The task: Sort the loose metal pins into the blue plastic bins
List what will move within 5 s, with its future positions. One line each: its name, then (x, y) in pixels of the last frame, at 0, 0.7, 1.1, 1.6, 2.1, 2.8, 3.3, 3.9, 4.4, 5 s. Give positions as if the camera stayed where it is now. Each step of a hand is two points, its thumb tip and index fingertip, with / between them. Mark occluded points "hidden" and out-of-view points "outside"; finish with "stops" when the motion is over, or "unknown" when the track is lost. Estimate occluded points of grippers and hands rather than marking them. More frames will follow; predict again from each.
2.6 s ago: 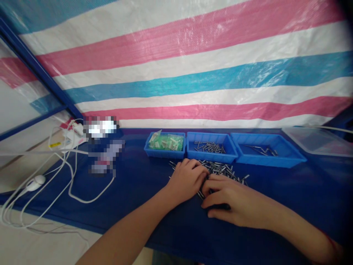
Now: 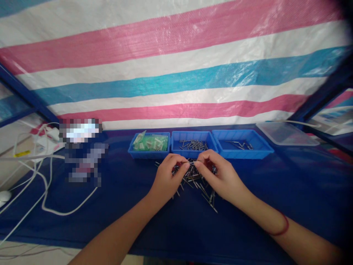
left hand: (187, 165)/(189, 166) (205, 200)/(212, 196) (209, 201)/(206, 199) (192, 171)/(193, 168) (186, 164)/(187, 161) (190, 167)/(191, 168) (189, 173)/(192, 174) (187, 172)/(185, 172) (191, 167)/(192, 168) (190, 166)/(189, 164)
right hand: (197, 163)/(199, 167) (233, 134)/(233, 129) (207, 157)/(203, 152) (194, 170)/(190, 174) (193, 170)/(188, 172) (199, 165)/(199, 167) (236, 134)/(237, 134) (205, 164)/(201, 164) (198, 163)/(197, 164) (199, 165)/(196, 166)

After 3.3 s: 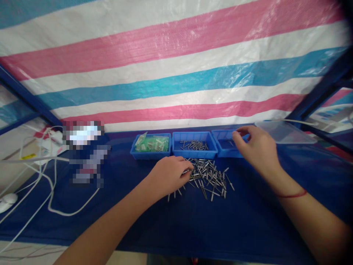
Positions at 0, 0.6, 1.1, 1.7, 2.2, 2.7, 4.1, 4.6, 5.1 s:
left hand: (189, 173)/(191, 173) (187, 171)/(185, 172) (191, 166)/(192, 168) (190, 165)/(189, 164) (189, 179)/(186, 173) (187, 173)/(186, 174) (188, 164)/(190, 164) (188, 164)/(190, 165) (199, 190)/(197, 180)
right hand: (233, 133)/(234, 134) (204, 164)/(200, 164) (197, 162)/(196, 163) (199, 164)/(195, 166) (230, 136)/(230, 136) (200, 163)/(197, 162) (192, 169)/(185, 168) (196, 165)/(195, 165) (241, 133)/(242, 133)

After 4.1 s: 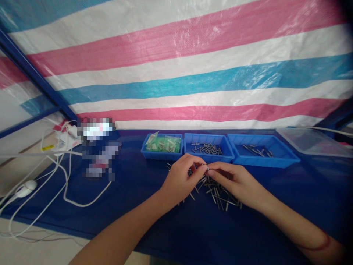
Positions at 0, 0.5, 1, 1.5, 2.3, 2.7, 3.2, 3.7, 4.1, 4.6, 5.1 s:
metal pin: hidden hidden hidden hidden (210, 170) (210, 170) (240, 144) hidden hidden hidden hidden
left hand: (205, 168)/(207, 168) (204, 168)/(206, 169) (215, 196)/(212, 184) (209, 186)/(208, 185) (209, 172)/(209, 170) (208, 171)/(209, 169) (214, 185)/(214, 175) (218, 199)/(218, 198) (218, 194)/(217, 194) (208, 171)/(209, 170) (206, 167)/(204, 169)
right hand: (209, 173)/(200, 171) (214, 169)/(212, 169) (266, 138)/(266, 139) (237, 153)/(233, 152) (211, 177)/(208, 178) (211, 177)/(207, 176) (246, 146)/(245, 148) (250, 145)/(251, 144) (231, 160)/(229, 160) (211, 173)/(207, 175) (211, 171)/(205, 175)

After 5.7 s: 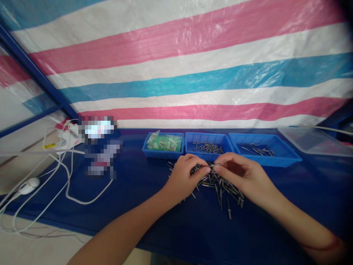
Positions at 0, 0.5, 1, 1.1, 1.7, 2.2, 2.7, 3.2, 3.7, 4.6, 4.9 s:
metal pin: hidden hidden hidden hidden (212, 169) (213, 167) (212, 169) (228, 146) hidden hidden hidden
left hand: (210, 169)/(209, 169) (215, 190)/(214, 180) (209, 184)/(209, 183) (210, 181)/(209, 180) (214, 175)/(212, 169) (213, 172)/(215, 172) (214, 174)/(215, 175) (217, 182)/(213, 166) (215, 188)/(213, 188) (213, 188)/(211, 185) (223, 198)/(221, 192)
right hand: (214, 172)/(214, 168) (260, 140)/(263, 136) (252, 144)/(253, 144) (244, 147)/(241, 147) (216, 168)/(213, 169) (218, 170)/(214, 171) (216, 171)/(212, 172) (240, 152)/(236, 153) unknown

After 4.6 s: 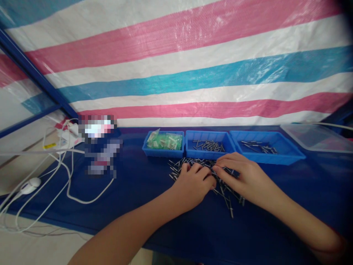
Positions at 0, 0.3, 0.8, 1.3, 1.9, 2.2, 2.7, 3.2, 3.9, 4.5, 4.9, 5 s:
left hand: (215, 187)/(212, 184) (224, 197)/(222, 190) (221, 192)/(224, 189) (209, 168)/(212, 169) (199, 164)/(207, 156) (207, 170)/(216, 164) (208, 165)/(208, 158) (209, 165)/(210, 162) (214, 173)/(214, 163) (226, 205)/(222, 199) (218, 180)/(215, 178) (214, 175)/(212, 173)
right hand: (216, 169)/(216, 175) (216, 167)/(217, 176) (218, 167)/(218, 175) (212, 165)/(205, 166) (201, 194)/(198, 184) (202, 186)/(202, 187) (221, 160)/(215, 161) (212, 167)/(207, 171) (226, 159)/(226, 161) (258, 137)/(257, 137) (224, 165)/(222, 166) (217, 173)/(215, 176)

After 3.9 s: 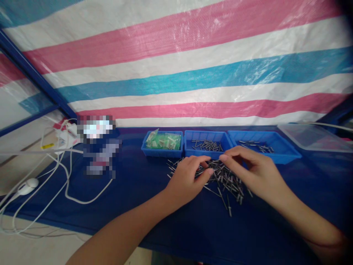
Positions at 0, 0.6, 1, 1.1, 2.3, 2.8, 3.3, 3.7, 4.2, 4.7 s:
metal pin: hidden hidden hidden (210, 168) (223, 159) hidden hidden hidden hidden hidden
left hand: (212, 171)/(212, 162) (223, 204)/(220, 198) (216, 179)/(213, 177) (212, 173)/(211, 172) (217, 182)/(215, 169) (217, 194)/(216, 191) (213, 188)/(208, 185) (205, 180)/(202, 183) (209, 169)/(210, 172) (214, 170)/(216, 173)
right hand: (224, 157)/(224, 160) (255, 137)/(254, 136) (222, 164)/(220, 165) (215, 172)/(213, 174) (227, 154)/(224, 154) (247, 144)/(255, 138) (232, 152)/(232, 151) (217, 166)/(215, 169) (211, 171)/(207, 168) (216, 165)/(212, 162)

